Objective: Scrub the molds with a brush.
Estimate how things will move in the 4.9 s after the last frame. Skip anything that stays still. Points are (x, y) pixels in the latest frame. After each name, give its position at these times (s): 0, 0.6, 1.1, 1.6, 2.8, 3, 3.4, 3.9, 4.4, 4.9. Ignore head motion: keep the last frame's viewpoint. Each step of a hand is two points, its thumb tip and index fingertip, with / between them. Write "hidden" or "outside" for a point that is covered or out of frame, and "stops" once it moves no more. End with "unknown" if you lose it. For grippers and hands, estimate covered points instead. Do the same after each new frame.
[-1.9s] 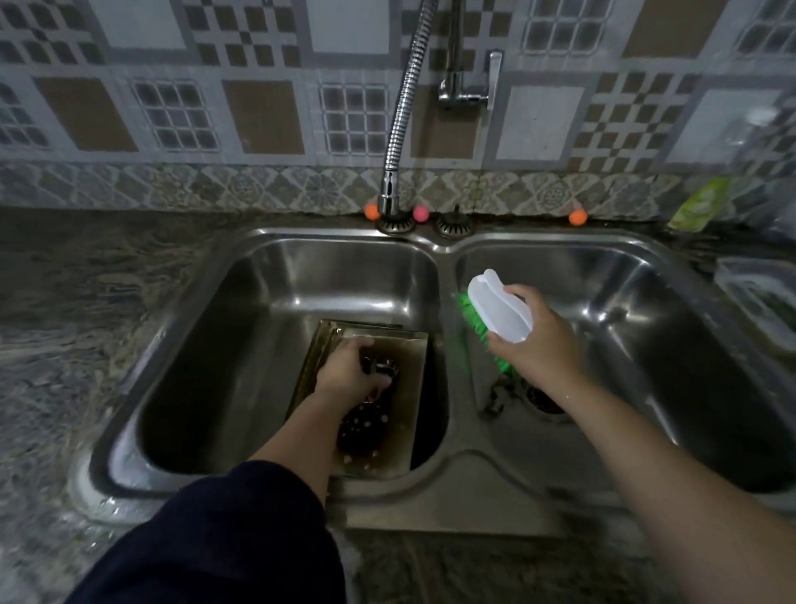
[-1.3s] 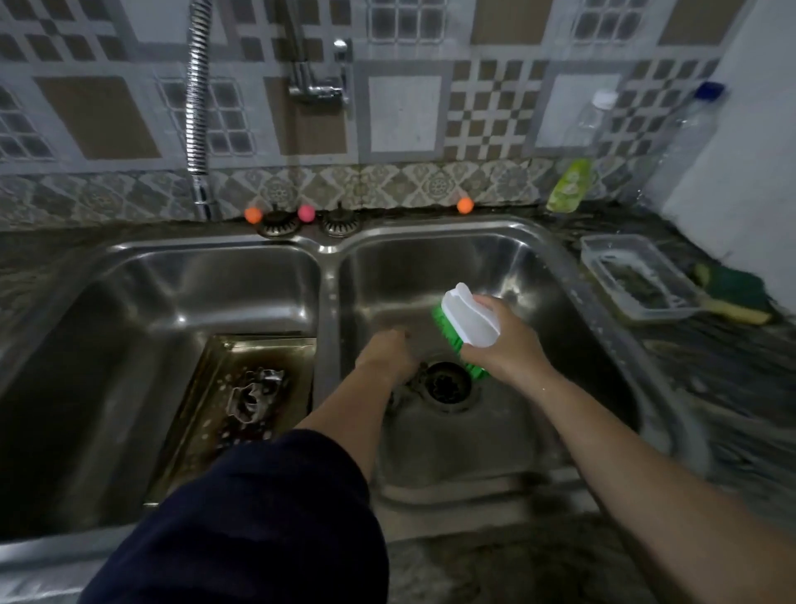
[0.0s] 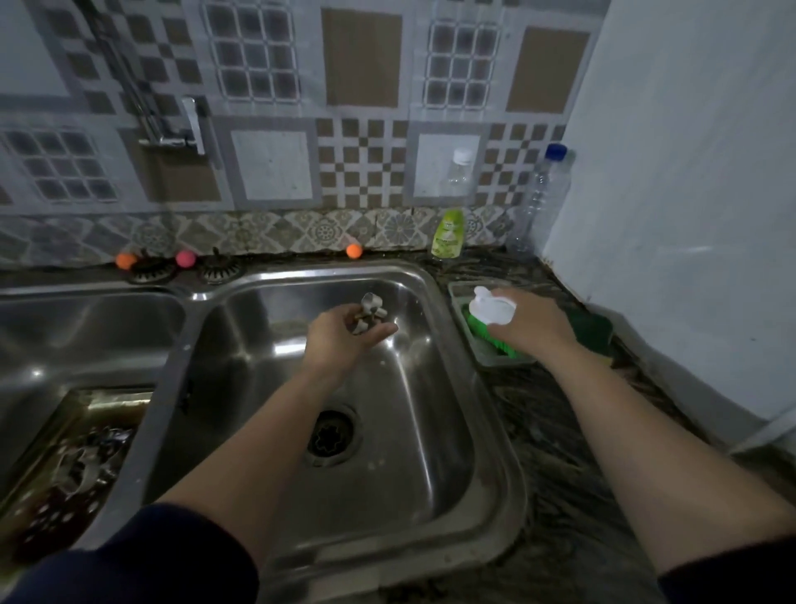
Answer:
white scrub brush with green bristles: (490, 315) (393, 307) (382, 309) (378, 319) (368, 324) (361, 302) (351, 308) (355, 282) (351, 320) (303, 329)
small metal cookie mold: (369, 313) (358, 331) (344, 324) (324, 313) (313, 295) (311, 310) (311, 329) (312, 322) (299, 326) (248, 326)
left hand: (393, 323)/(374, 311) (383, 325)/(373, 343) (337, 330)/(343, 322) (313, 317)/(326, 309) (304, 290)/(323, 285) (296, 292)/(322, 291) (302, 299)/(324, 305) (321, 313)/(307, 309) (337, 351)/(302, 308) (263, 348)/(248, 297)
right hand: (481, 314)/(490, 289) (400, 340)/(395, 286) (387, 341)/(387, 286) (381, 353)/(388, 290) (373, 357)/(372, 297) (371, 336)/(366, 275) (360, 336)/(353, 279) (355, 306)/(356, 245) (365, 347)/(344, 293) (313, 363)/(292, 306)

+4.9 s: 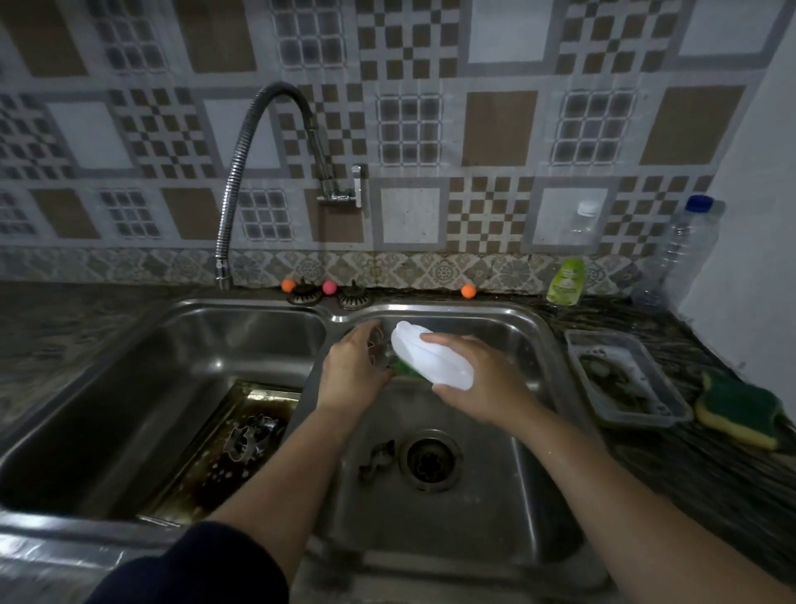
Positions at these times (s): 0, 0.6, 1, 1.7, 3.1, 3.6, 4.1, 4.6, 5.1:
white scrub brush with green bristles: (429, 355) (300, 340) (286, 352) (379, 374) (619, 368) (503, 345) (460, 350) (446, 363) (418, 343)
small metal cookie mold: (378, 347) (290, 366) (266, 400) (265, 414) stops
angular metal cookie mold: (377, 461) (377, 461) (377, 461) (377, 461) (487, 377) (486, 391) (438, 372) (417, 369) (404, 356)
left hand: (391, 368)/(384, 322) (289, 375)/(280, 348) (266, 413)/(261, 378) (334, 365)/(344, 354) (496, 373)/(489, 362) (498, 389)/(489, 366) (451, 379)/(455, 349) (413, 350)/(420, 334) (396, 330)/(396, 320)
right hand: (434, 386)/(422, 334) (302, 366)/(296, 321) (288, 374)/(287, 331) (371, 399)/(388, 357) (602, 361)/(606, 338) (503, 368)/(504, 320) (457, 358)/(466, 319) (439, 388)/(449, 336) (409, 365)/(426, 317)

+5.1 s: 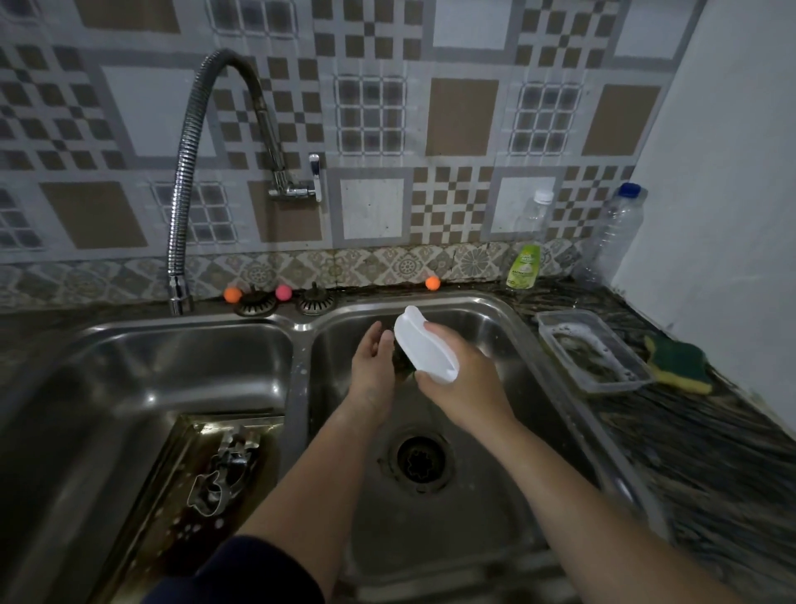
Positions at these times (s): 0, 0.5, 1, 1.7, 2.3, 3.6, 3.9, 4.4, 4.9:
white scrub brush with green bristles: (424, 346) (347, 324) (304, 366) (400, 376) (473, 373) (509, 358) (483, 373) (459, 396) (439, 450)
angular metal cookie mold: (398, 360) (325, 341) (210, 429) hidden hidden hidden hidden hidden hidden
flower-shaped metal cookie mold: hidden hidden hidden hidden hidden (451, 389) (424, 392) (404, 401) (391, 418)
left hand: (388, 334)/(383, 322) (338, 345)/(333, 329) (217, 439)/(209, 418) (319, 365)/(316, 349) (427, 462)/(417, 442) (453, 368)/(466, 363) (422, 384)/(434, 366) (400, 377)/(423, 376) (421, 441)/(410, 412)
right hand: (419, 370)/(429, 318) (350, 344)/(364, 294) (318, 388)/(327, 340) (404, 396)/(411, 352) (469, 397)/(470, 354) (488, 372)/(490, 328) (465, 387)/(465, 342) (440, 407)/(447, 361) (443, 463)/(441, 399)

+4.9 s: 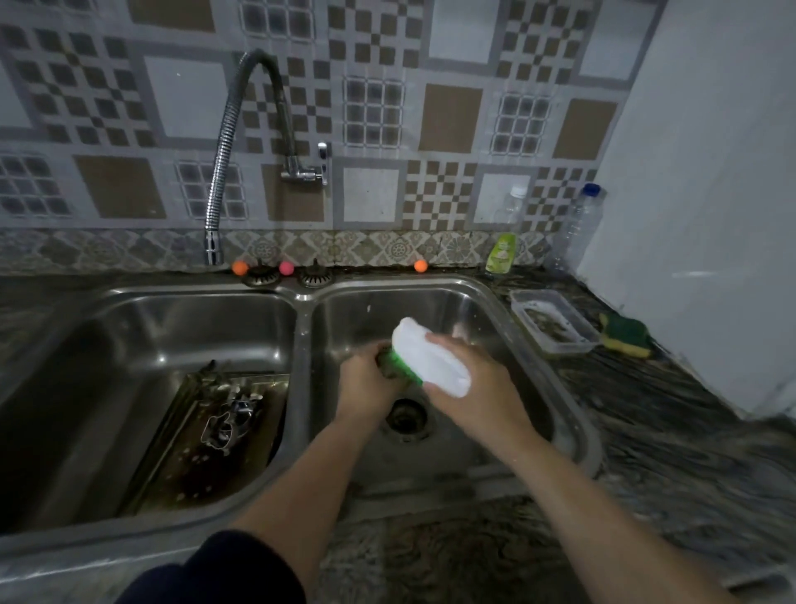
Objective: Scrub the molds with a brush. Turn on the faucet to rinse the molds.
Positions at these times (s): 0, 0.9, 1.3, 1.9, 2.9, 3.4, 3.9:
white scrub brush with green bristles: (427, 359) (592, 357) (602, 377) (614, 389) stops
flower-shaped metal cookie mold: (386, 362) (494, 358) (499, 371) (274, 413) (181, 464) stops
flexible chrome faucet spout: (223, 152) (223, 152) (223, 152) (223, 152) (223, 152) (226, 131) (226, 153)
left hand: (410, 378)/(403, 355) (516, 373)/(494, 352) (519, 380)/(490, 359) (297, 425)/(275, 409) (200, 352)/(202, 346) (211, 197)/(204, 157) (217, 198)/(206, 159)
right hand: (428, 385)/(429, 335) (591, 368)/(603, 331) (599, 390)/(612, 354) (339, 418)/(333, 388) (260, 395)/(269, 370) (326, 166)/(337, 148) (329, 184)/(328, 180)

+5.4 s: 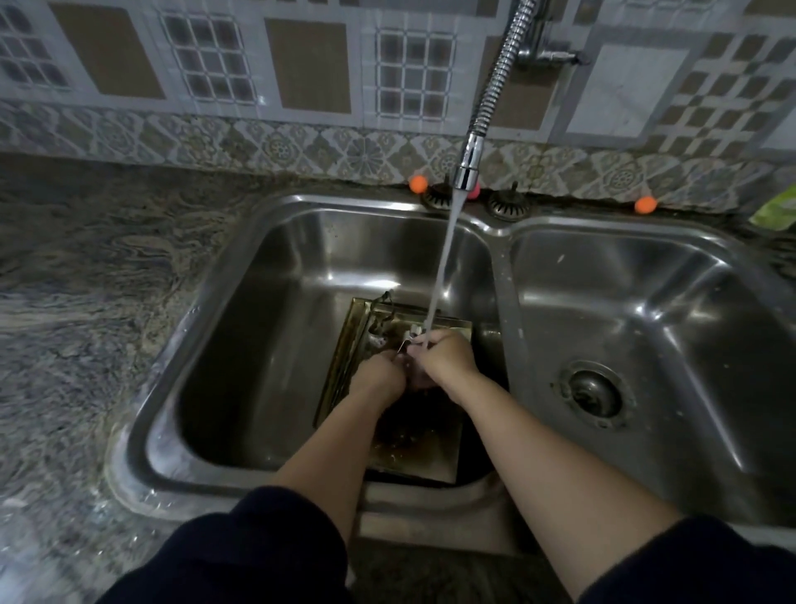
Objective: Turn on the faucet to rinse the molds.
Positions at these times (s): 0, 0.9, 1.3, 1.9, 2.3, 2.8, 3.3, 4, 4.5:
curvy metal cookie mold: (408, 350) (416, 355) (425, 350) (543, 316) (628, 366) (651, 360) (651, 373) stops
flower-shaped metal cookie mold: (370, 404) (370, 404) (370, 404) (370, 404) (370, 404) (370, 404) (376, 394) (384, 381) (417, 370)
left hand: (399, 355)/(402, 364) (403, 359)/(413, 336) (407, 347)/(429, 327) (537, 310)/(537, 279) (550, 338)/(515, 292) (541, 334)/(513, 290) (515, 360)/(493, 326) (375, 386)/(381, 379) (410, 361)/(414, 363)
right hand: (409, 345)/(409, 346) (420, 356)/(422, 347) (425, 333)/(415, 333) (551, 302)/(527, 299) (624, 372)/(624, 363) (641, 363)/(646, 338) (507, 333)/(498, 318) (402, 374)/(399, 379) (426, 360)/(426, 364)

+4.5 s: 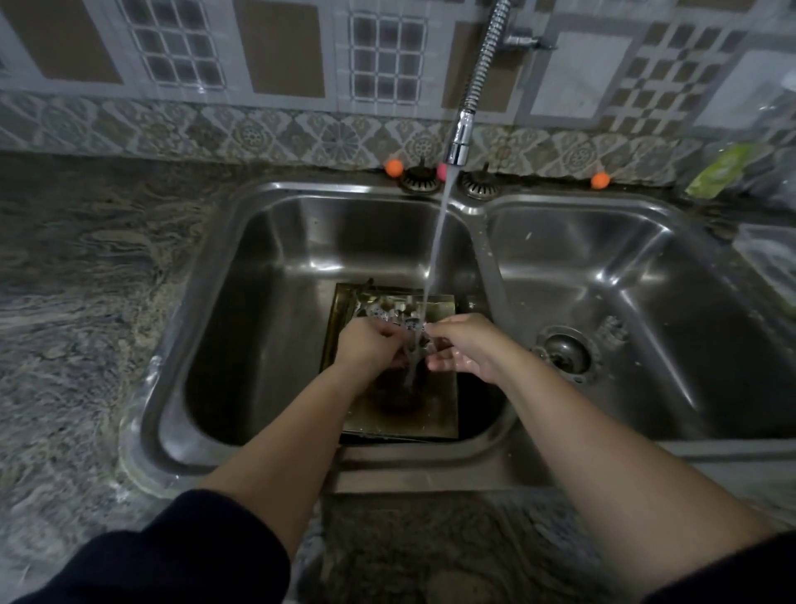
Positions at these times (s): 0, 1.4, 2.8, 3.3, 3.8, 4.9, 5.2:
flower-shaped metal cookie mold: (418, 340) (653, 355) (629, 359) (629, 359) (629, 359) hidden hidden
round metal cookie mold: (437, 331) (437, 331) (394, 340) (406, 348) (410, 342) (607, 313) (638, 342)
left hand: (407, 335)/(412, 336) (537, 309)/(498, 266) (399, 349)/(386, 337) (392, 334)/(409, 342) (397, 327)/(406, 317) (532, 312)/(502, 277) (537, 322)/(504, 278)
right hand: (423, 332)/(423, 336) (633, 361)/(646, 351) (405, 345)/(404, 349) (416, 338)/(416, 357) (413, 331)/(404, 328) (603, 318)/(599, 298) (631, 357)/(633, 334)

